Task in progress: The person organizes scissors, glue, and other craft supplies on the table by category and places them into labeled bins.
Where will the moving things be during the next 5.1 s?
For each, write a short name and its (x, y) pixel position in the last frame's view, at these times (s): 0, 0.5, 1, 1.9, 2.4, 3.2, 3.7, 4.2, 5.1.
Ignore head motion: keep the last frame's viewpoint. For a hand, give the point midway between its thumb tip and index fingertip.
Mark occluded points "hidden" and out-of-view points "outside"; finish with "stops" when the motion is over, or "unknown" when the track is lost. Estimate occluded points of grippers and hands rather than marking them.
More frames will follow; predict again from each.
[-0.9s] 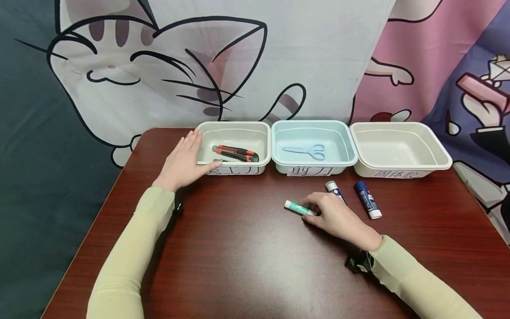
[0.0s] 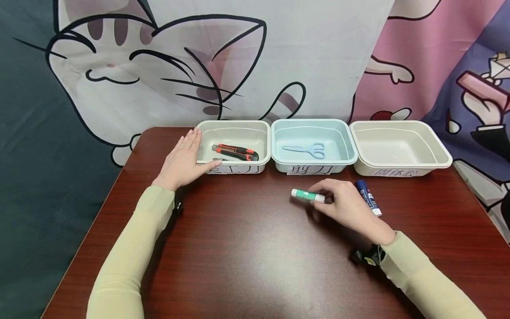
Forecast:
green and white glue stick: (308, 196) (322, 188) (339, 177) (367, 161) (385, 146) (400, 131) (399, 136) (381, 152) (381, 152)
right hand: (312, 197) (325, 187) (343, 177) (370, 161) (394, 145) (404, 128) stops

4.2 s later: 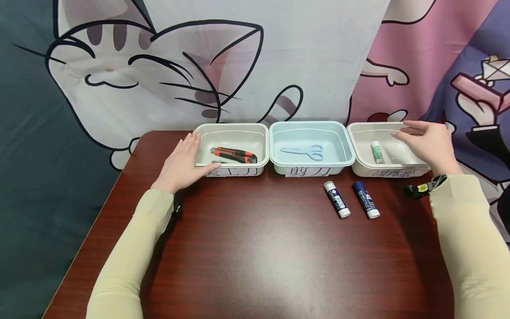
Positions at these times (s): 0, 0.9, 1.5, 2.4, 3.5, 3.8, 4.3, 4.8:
right hand: (400, 126) (401, 127) (399, 133) (379, 156) (372, 181) (369, 188) (363, 192) (364, 192)

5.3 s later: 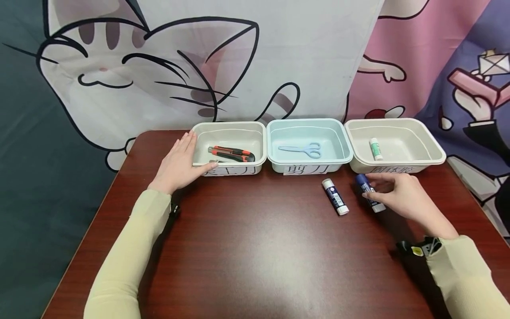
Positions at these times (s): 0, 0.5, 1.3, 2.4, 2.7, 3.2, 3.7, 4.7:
navy glue stick with blue cap: (371, 193) (373, 189) (386, 180) (408, 138) (407, 132) (398, 151) stops
right hand: (367, 187) (370, 182) (383, 174) (408, 130) (408, 124) (401, 130) (399, 132) (370, 150)

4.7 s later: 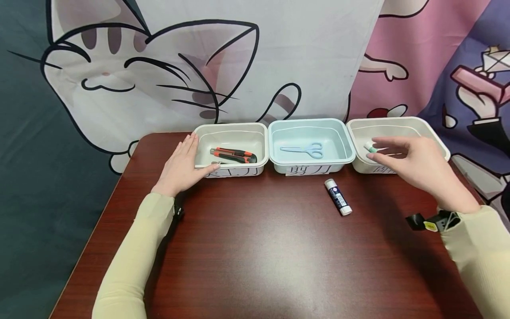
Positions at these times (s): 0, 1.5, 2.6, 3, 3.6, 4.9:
navy glue stick with white cap: (338, 197) (337, 197) (338, 197) (340, 194) (343, 185) (391, 138)
right hand: (372, 149) (333, 190) (333, 190) (334, 187) (337, 178) (391, 129)

